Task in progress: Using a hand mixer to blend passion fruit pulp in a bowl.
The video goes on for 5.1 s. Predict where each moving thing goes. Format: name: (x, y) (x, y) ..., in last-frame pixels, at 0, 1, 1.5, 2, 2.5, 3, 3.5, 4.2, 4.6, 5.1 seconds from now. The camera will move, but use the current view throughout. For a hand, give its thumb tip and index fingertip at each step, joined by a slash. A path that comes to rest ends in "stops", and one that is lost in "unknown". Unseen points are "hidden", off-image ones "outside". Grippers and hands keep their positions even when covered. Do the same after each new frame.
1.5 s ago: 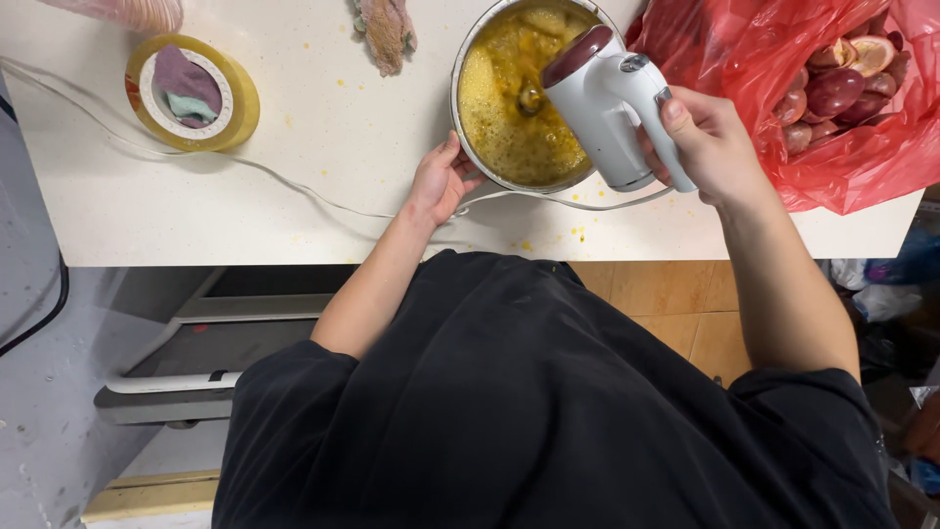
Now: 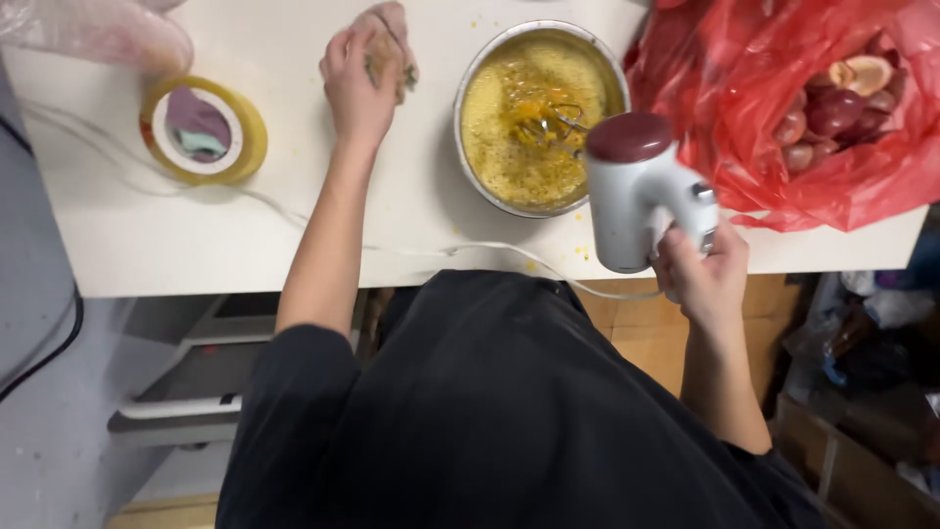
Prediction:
white and maroon hand mixer: (640, 191) (646, 207) (646, 203) (636, 190) (633, 203) (631, 219) (645, 210) (624, 198) (622, 188) (617, 176)
pink cleaning rag: (385, 51) (434, 17) outside outside (569, 9) (428, 84) (341, 115) (332, 115) stops
left hand: (385, 55)/(369, 24) (443, 46)/(444, 19) outside outside outside/(566, 17) (412, 89)/(422, 87) (337, 132)/(336, 120) (402, 180)/(378, 146) (434, 187)/(421, 158) (435, 184)/(423, 158)
right hand: (675, 223)/(672, 225) (670, 245)/(670, 246) (668, 240)/(666, 238) (656, 228)/(657, 223) (650, 252)/(653, 243) (653, 262)/(655, 258) (672, 244)/(669, 241) (676, 203)/(647, 213) (668, 172)/(647, 201) (658, 155)/(641, 189)

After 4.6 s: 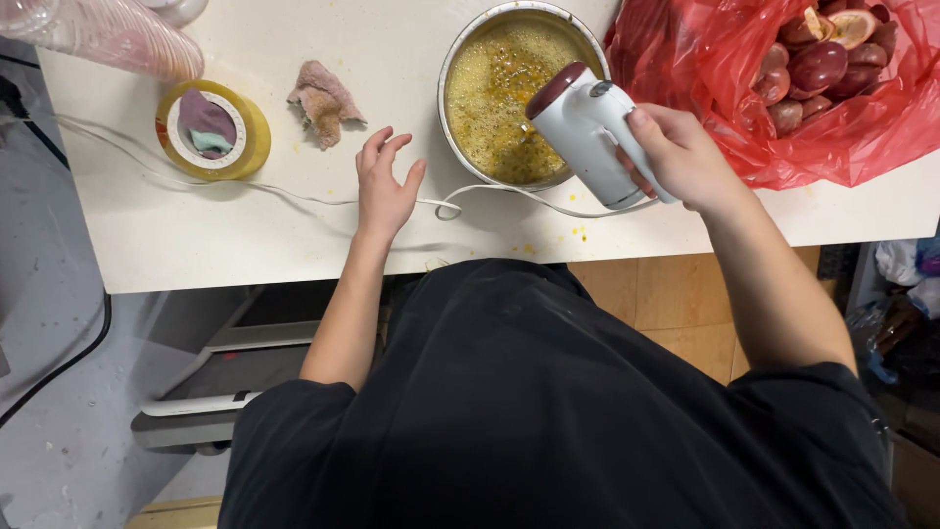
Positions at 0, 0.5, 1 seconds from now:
right hand: (634, 110)/(620, 148) (621, 94)/(612, 134) (617, 97)/(609, 137)

